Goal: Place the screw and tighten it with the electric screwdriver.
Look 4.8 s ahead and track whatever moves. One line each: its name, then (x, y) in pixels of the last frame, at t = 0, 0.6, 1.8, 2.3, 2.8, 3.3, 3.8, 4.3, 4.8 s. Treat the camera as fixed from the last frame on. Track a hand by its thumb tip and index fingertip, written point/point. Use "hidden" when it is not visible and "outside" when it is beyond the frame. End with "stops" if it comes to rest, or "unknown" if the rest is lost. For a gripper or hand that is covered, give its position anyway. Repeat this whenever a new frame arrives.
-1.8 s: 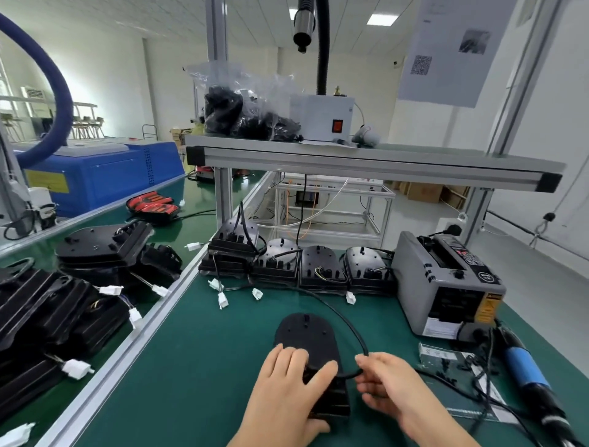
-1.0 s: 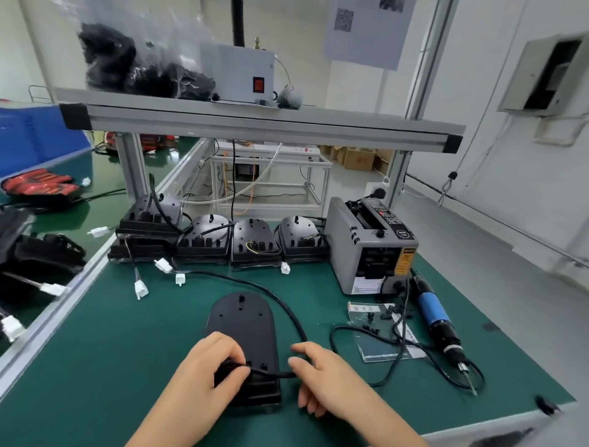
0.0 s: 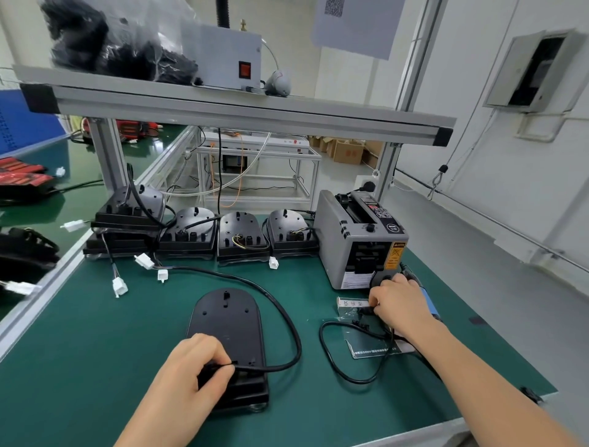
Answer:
left hand: (228, 372)/(229, 370) (230, 370)/(230, 367) (253, 347)/(250, 343) (250, 348)/(250, 354) (227, 367)/(234, 351) (227, 359)/(226, 369) (226, 358)/(225, 370) (225, 358)/(226, 370) (229, 360)/(236, 338)
right hand: (377, 298)/(369, 297) (367, 298)/(367, 302) (256, 335)/(257, 343) (249, 347)/(248, 354) (234, 362)/(241, 375) (227, 360)/(239, 362) (224, 360)/(236, 362) (223, 352)/(240, 341) (235, 342)/(237, 358)

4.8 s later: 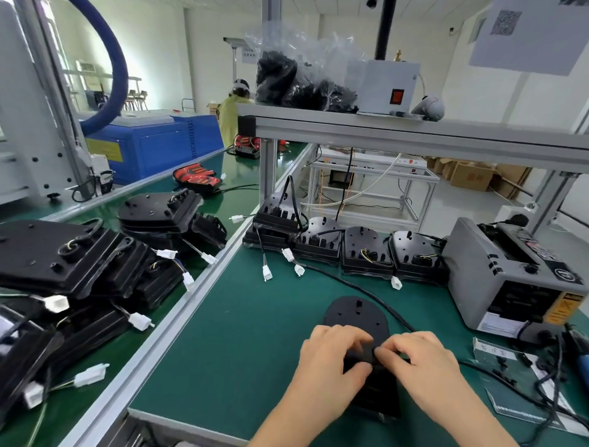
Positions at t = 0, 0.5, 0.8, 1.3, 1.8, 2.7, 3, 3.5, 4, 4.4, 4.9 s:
left hand: (370, 361)/(377, 344) (377, 352)/(375, 357) (372, 349)/(368, 360) (380, 351)/(371, 356) (374, 355)/(367, 362) (365, 360)/(360, 368) (370, 357)/(364, 369) (372, 359)/(368, 366) (369, 354)/(366, 366) (368, 355)/(366, 368) (367, 359)/(368, 371)
right hand: (373, 347)/(374, 362) (369, 346)/(384, 371) (369, 347)/(381, 369) (370, 343)/(386, 369) (412, 356)/(407, 346) (513, 369)/(505, 370) (518, 364)/(514, 374) (381, 365)/(384, 365) (381, 367)/(384, 365) (385, 364)/(386, 364) (369, 366)/(380, 364)

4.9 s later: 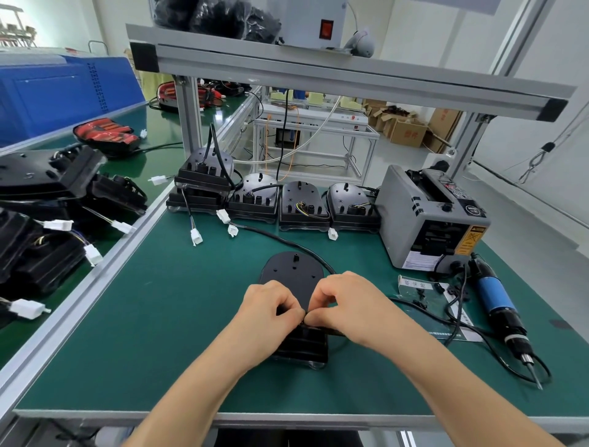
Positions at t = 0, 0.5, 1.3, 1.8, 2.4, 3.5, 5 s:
left hand: (298, 310)/(298, 322) (294, 302)/(297, 319) (297, 311)/(298, 318) (297, 316)/(297, 320) (299, 327)/(297, 317) (302, 324)/(296, 315) (303, 329)/(299, 315)
right hand: (299, 316)/(309, 313) (300, 321)/(304, 309) (294, 321)/(300, 315) (294, 326)/(301, 319) (293, 328)/(303, 321) (298, 323)/(305, 325) (305, 313)/(314, 315)

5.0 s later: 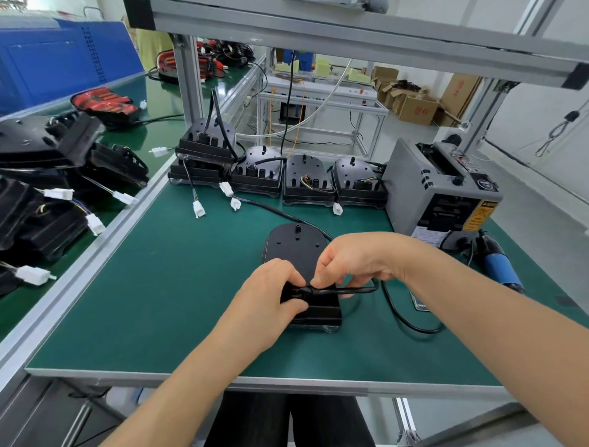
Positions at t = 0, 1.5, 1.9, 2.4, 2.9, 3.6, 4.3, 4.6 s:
blue and black electric screwdriver: (504, 277) (504, 277) (504, 277) (504, 277) (509, 284) (514, 201) (365, 169) (362, 169)
left hand: (306, 299)/(302, 285) (290, 298)/(304, 294) (293, 298)/(304, 297) (294, 301)/(305, 297) (296, 301)/(308, 295) (295, 300)/(308, 297) (290, 305)/(306, 295) (289, 303)/(305, 295)
right hand: (308, 284)/(317, 286) (308, 282)/(317, 282) (318, 262)/(325, 270) (493, 261)/(501, 267) (480, 269)/(496, 274) (495, 154)/(492, 162) (362, 140)/(375, 140) (356, 142)/(368, 140)

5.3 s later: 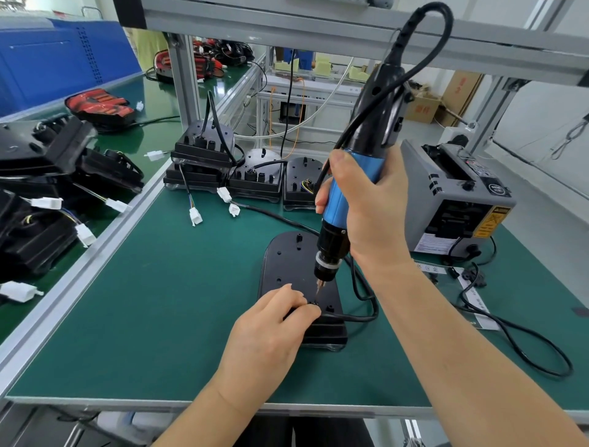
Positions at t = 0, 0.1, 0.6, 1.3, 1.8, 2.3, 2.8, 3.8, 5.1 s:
blue and black electric screwdriver: (351, 187) (347, 188) (368, 190) (544, 271) (498, 296) stops
left hand: (288, 316)/(306, 310) (288, 316)/(305, 311) (291, 319)/(308, 312) (294, 322)/(308, 316) (292, 322)/(308, 315) (297, 317)/(309, 315) (312, 312)/(314, 312) (312, 313)/(315, 311) (265, 284)/(271, 252)
right hand: (331, 154)/(348, 150) (324, 157)/(342, 152) (344, 152)/(361, 146) (520, 219)/(533, 222) (478, 260)/(522, 258) (487, 262)/(513, 259) (490, 257)/(493, 261) (460, 217)/(468, 222) (279, 270)/(282, 273)

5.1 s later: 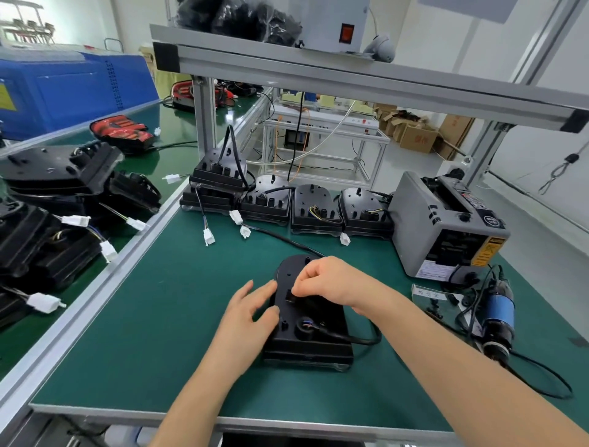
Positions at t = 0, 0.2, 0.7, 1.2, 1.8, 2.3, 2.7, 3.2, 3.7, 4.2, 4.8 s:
right hand: (289, 290)/(292, 293) (288, 293)/(292, 294) (286, 293)/(291, 295) (287, 292)/(294, 295) (288, 290)/(293, 290) (332, 296)/(302, 285) (334, 299)/(303, 288) (335, 303)/(304, 287) (364, 290)/(361, 271) (366, 304)/(367, 287) (371, 308)/(363, 297)

